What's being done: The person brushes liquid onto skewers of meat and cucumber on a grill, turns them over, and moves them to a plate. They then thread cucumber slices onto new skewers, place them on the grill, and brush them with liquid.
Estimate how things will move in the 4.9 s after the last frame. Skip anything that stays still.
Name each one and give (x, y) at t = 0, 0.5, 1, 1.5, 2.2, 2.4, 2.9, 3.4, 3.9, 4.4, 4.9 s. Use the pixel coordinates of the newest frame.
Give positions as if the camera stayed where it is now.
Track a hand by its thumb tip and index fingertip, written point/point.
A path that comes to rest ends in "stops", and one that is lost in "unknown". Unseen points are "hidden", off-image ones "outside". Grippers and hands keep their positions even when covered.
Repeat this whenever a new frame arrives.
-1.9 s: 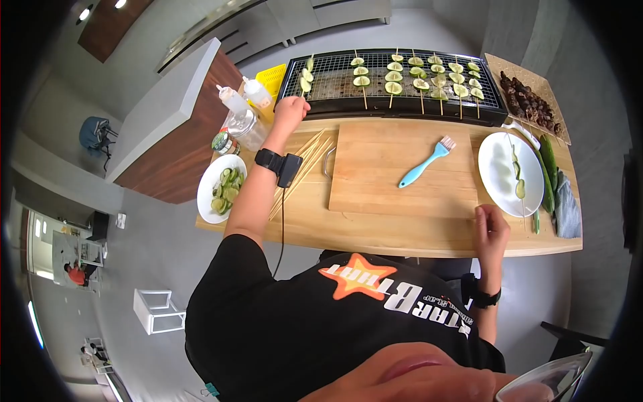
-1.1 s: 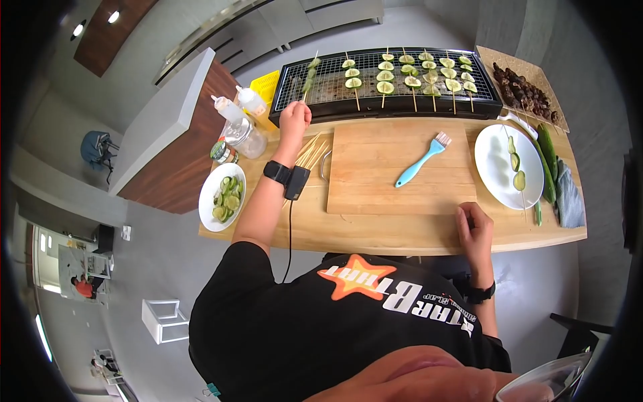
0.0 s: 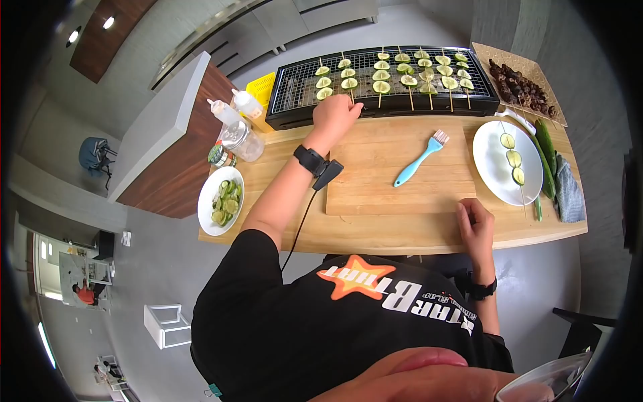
cucumber slice skewer: (323, 82) (323, 82) (321, 83) (324, 79) (337, 82) (339, 80) (455, 127) (490, 151) (511, 160) (513, 158) (512, 155)
cucumber slice skewer: (348, 73) (348, 75) (349, 77) (349, 77) (352, 76) (356, 79) (469, 137) (484, 143) (509, 164) (507, 165) (501, 161)
left hand: (363, 105)/(347, 114) (353, 103)/(357, 114) (320, 104)/(333, 118) (314, 108)/(319, 115) (349, 106)/(353, 114) (358, 108)/(362, 116) (440, 183)/(443, 197) (451, 225)/(443, 226) (302, 331)/(331, 330) (292, 312)/(296, 324) (302, 311)/(304, 317)
right hand: (459, 205)/(461, 208) (461, 205)/(460, 209) (461, 205)/(461, 209) (459, 205)/(461, 208) (460, 205)/(462, 209) (460, 205)/(462, 208) (444, 193)/(439, 185) (468, 196)/(463, 195) (524, 199)/(528, 201) (522, 200)/(528, 203) (483, 165)/(487, 160)

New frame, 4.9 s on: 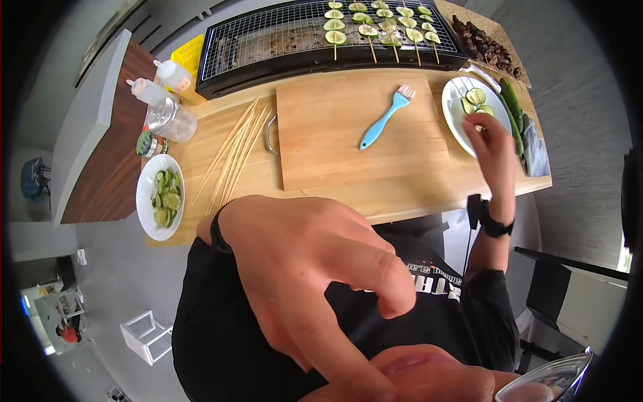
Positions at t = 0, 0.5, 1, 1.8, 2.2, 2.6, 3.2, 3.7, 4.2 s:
cucumber slice skewer: (335, 23) (335, 23) (335, 23) (333, 28) (329, 26) (310, 24) (316, 27) stops
left hand: (336, 364)/(351, 377) (355, 153)/(352, 132) (328, 69)/(318, 72) (333, 64)/(346, 63) (327, 63)/(333, 64) (321, 61)/(325, 62) (320, 65)/(322, 67) (329, 66)/(332, 68) (327, 64)/(333, 70)
right hand: (467, 127)/(469, 121) (371, 45)/(362, 54) (342, 51)/(328, 58) (349, 55)/(344, 61) (355, 53)/(352, 63) (351, 58)/(349, 67) (352, 56)/(351, 69) (362, 70)/(377, 75) (472, 64)/(484, 71)

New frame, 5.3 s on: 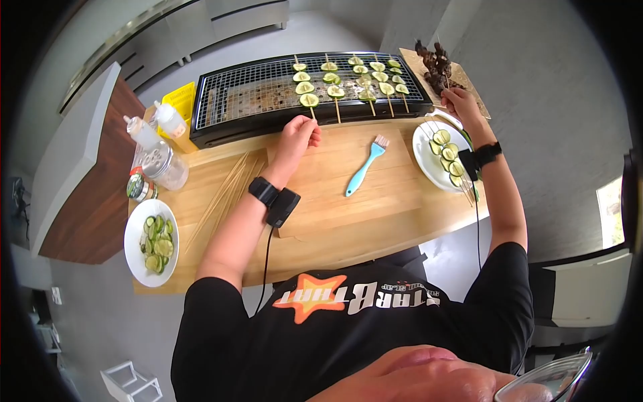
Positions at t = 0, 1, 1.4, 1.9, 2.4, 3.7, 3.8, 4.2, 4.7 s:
meat skewer: (428, 64) (218, 87) (204, 102) (205, 100) (211, 101) stops
meat skewer: (442, 64) (267, 71) (241, 85) (232, 96) (238, 93) stops
meat skewer: hidden hidden hidden hidden hidden (434, 66) (410, 56) (286, 77) (260, 89)
left hand: (313, 121)/(316, 127) (234, 113)/(241, 116) (207, 131)/(217, 133) (203, 131)/(211, 132) (203, 131)/(213, 134) (211, 129)/(218, 138) (211, 129)/(218, 138) (211, 128)/(215, 139) (213, 128)/(214, 134)
right hand: (445, 89)/(443, 97) (269, 110)/(267, 120) (248, 119)/(249, 130) (229, 127)/(225, 136) (243, 136)/(249, 147) (451, 97)/(451, 97) (430, 95)/(431, 97) (302, 114)/(304, 120) (270, 124)/(269, 130)

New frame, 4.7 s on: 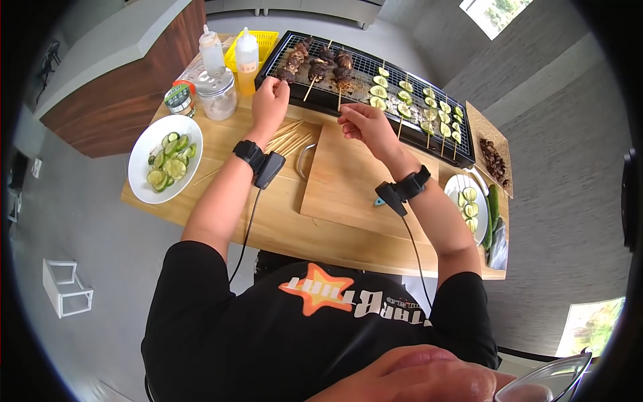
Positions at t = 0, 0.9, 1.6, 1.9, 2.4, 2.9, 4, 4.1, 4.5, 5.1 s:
squeeze bottle of yellow oil: (247, 60) (247, 60) (247, 60) (247, 53) (256, 48) (265, 36) (436, 95) (439, 95) (373, 49) (254, 45)
left hand: (286, 82)/(282, 88) (288, 84)/(274, 81) (278, 66)/(249, 45) (257, 49)/(229, 32) (267, 44)/(254, 33) (278, 37)/(267, 19) (444, 114)/(462, 114) (449, 113)/(466, 112) (378, 62)/(386, 45) (263, 34)/(245, 17)
right hand: (346, 108)/(340, 112) (341, 111)/(336, 116) (423, 235)/(418, 235) (423, 236)/(418, 239) (423, 237)/(419, 241) (424, 237)/(420, 240) stops

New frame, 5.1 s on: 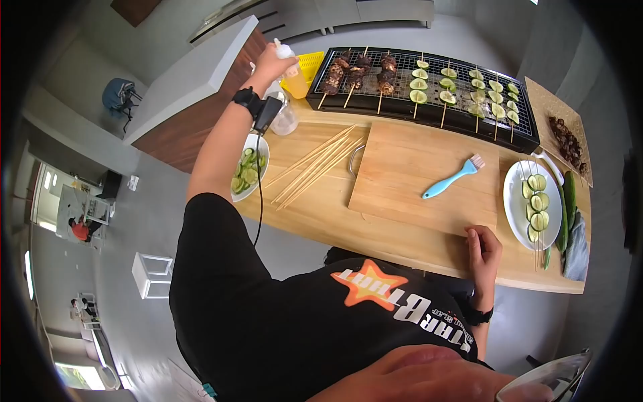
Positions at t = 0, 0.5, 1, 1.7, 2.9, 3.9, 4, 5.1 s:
translucent squeeze bottle with red-stained nozzle: hidden hidden (267, 76) (326, 63) (235, 53) (271, 82) stops
left hand: (297, 59)/(279, 49) (292, 58)/(272, 49) (276, 78)/(270, 72) (339, 73)/(345, 52) (241, 35)/(227, 38) (348, 129)/(337, 121) (379, 210)/(360, 218) (417, 97)/(410, 98)
right hand: (472, 230)/(469, 231) (472, 231)/(469, 232) (472, 232)/(469, 233) (473, 233)/(471, 234) (473, 233)/(470, 234) (445, 225)/(441, 207) (441, 221)/(434, 197) (450, 183)/(448, 178)

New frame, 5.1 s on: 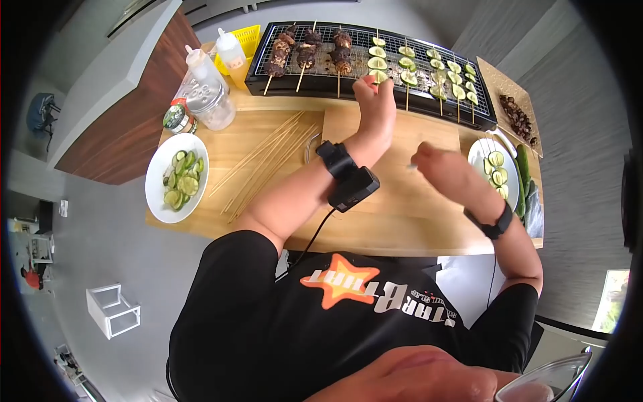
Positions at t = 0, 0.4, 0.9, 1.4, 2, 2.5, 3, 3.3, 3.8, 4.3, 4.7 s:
cucumber slice skewer: (377, 60) (378, 61) (378, 62) (384, 57) (380, 62) (379, 48) (366, 51) stops
light blue basting brush: (416, 166) (409, 31) (395, 66) (405, 35) (401, 50) (438, 69) (425, 50) (431, 72) (449, 82) (425, 54) (428, 83)
left hand: (387, 80)/(376, 79) (372, 88)/(382, 97) (378, 89)/(386, 94) (380, 78)/(385, 86) (380, 90)/(385, 94) (380, 78)/(387, 86) (390, 81)/(374, 72) (403, 97)/(409, 108) (404, 94)/(406, 98) stops
right hand: (425, 170)/(422, 165) (415, 28)/(412, 24) (398, 60)/(398, 57) (411, 36)/(411, 30) (407, 50)/(406, 49) (453, 70)/(450, 66) (434, 50)/(432, 47) (438, 71)/(438, 68) (462, 82)/(458, 78) (433, 55)/(432, 50) (436, 86)/(435, 80)

